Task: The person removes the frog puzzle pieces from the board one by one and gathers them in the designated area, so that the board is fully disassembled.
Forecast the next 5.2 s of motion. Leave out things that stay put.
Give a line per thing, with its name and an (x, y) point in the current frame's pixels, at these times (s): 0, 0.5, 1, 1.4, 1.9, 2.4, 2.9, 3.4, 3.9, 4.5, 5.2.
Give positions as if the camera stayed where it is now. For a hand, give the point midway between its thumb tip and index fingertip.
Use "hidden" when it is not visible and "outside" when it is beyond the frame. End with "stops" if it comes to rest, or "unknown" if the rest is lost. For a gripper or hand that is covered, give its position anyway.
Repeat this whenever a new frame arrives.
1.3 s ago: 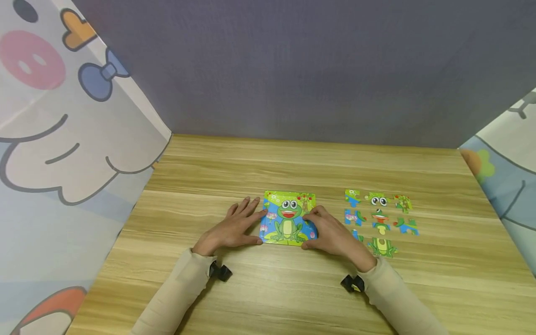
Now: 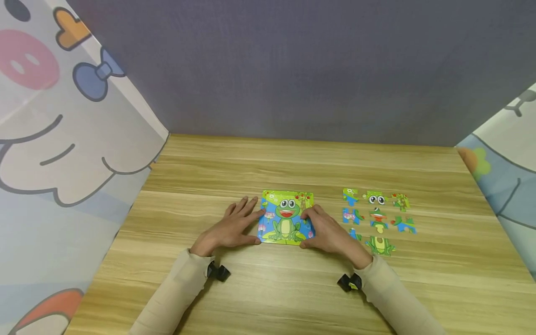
blue and green corner puzzle piece: (306, 234) (306, 234) (305, 233) (308, 229) (339, 227) (366, 228) (399, 235) (414, 243) (412, 249) stops
right hand: (301, 236) (301, 237) (302, 238) (306, 232) (338, 230) (368, 231) (401, 239) (418, 250) stops

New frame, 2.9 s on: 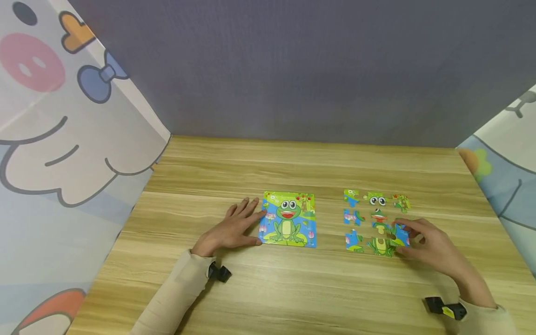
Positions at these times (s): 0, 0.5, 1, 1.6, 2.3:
blue and green corner puzzle piece: (399, 236) (415, 244) (413, 250) stops
right hand: (402, 240) (419, 251) stops

